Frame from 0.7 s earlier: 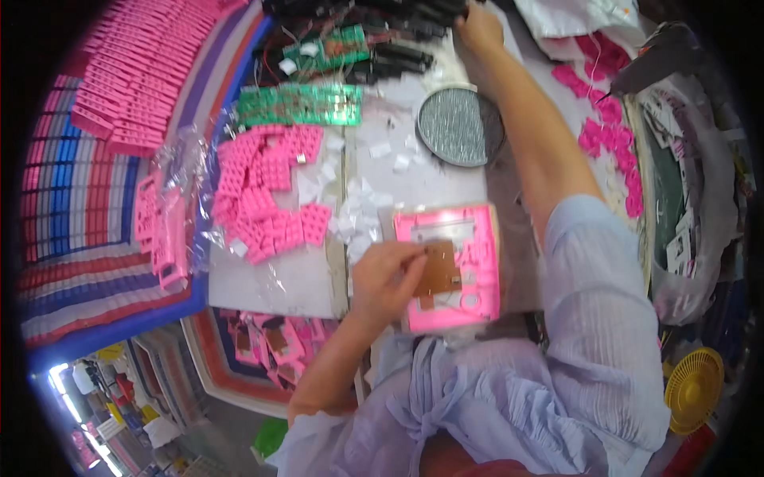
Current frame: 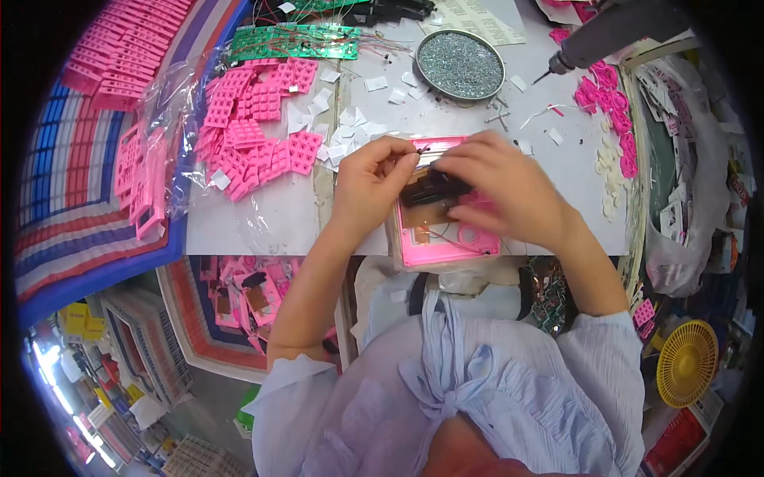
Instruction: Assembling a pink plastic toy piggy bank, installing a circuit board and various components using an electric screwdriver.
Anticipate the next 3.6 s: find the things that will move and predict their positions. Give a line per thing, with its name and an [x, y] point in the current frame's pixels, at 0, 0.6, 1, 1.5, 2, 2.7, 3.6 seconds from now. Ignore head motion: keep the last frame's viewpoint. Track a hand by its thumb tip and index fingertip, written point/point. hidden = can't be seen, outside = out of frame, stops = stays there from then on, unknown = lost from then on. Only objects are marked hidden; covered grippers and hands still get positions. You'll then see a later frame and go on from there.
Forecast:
black plastic roller mechanism: [434, 188] [444, 186] [445, 195] [437, 204] [435, 205] [448, 190] [448, 200]
dark gray electric screwdriver: [611, 31] [611, 31] [611, 31] [611, 31] [611, 31] [611, 31] [573, 143]
left hand: [413, 159]/[415, 155] [422, 178]/[419, 170] [423, 194]/[425, 182] [430, 189]/[425, 184] [430, 184]/[423, 181] [453, 60]/[448, 51] [434, 224]/[425, 185]
right hand: [463, 212]/[451, 170] [471, 199]/[455, 160] [471, 203]/[447, 176] [470, 209]/[450, 186] [469, 211]/[451, 178] [616, 11]/outside [474, 168]/[479, 117]

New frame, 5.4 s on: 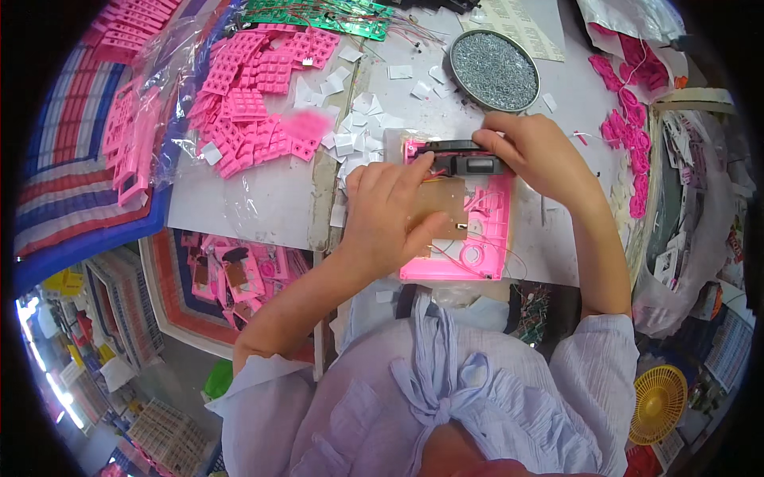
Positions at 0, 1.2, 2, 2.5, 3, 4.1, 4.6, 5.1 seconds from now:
pink plastic panel with brown circuit board: [456, 211] [456, 211] [475, 221] [477, 221] [469, 219] hidden hidden hidden
dark gray electric screwdriver: hidden [618, 64] [684, 187] [686, 207] [659, 161] [667, 89] stops
small magenta plastic dial: hidden hidden hidden hidden hidden [621, 120] [472, 227] [479, 223]
left hand: [440, 220]/[430, 161] [477, 72]/[476, 66] [497, 172]/[496, 165] [490, 198]/[487, 193] [481, 185]/[475, 162] [270, 303]/[267, 261] [442, 267]/[464, 232] [441, 267]/[460, 226]
right hand: [484, 141]/[490, 138] [666, 55]/outside [649, 176]/[648, 100] [636, 209]/[630, 125] [559, 137]/[579, 102] [610, 121]/[612, 125] [489, 231]/[488, 221] [484, 213]/[481, 202]

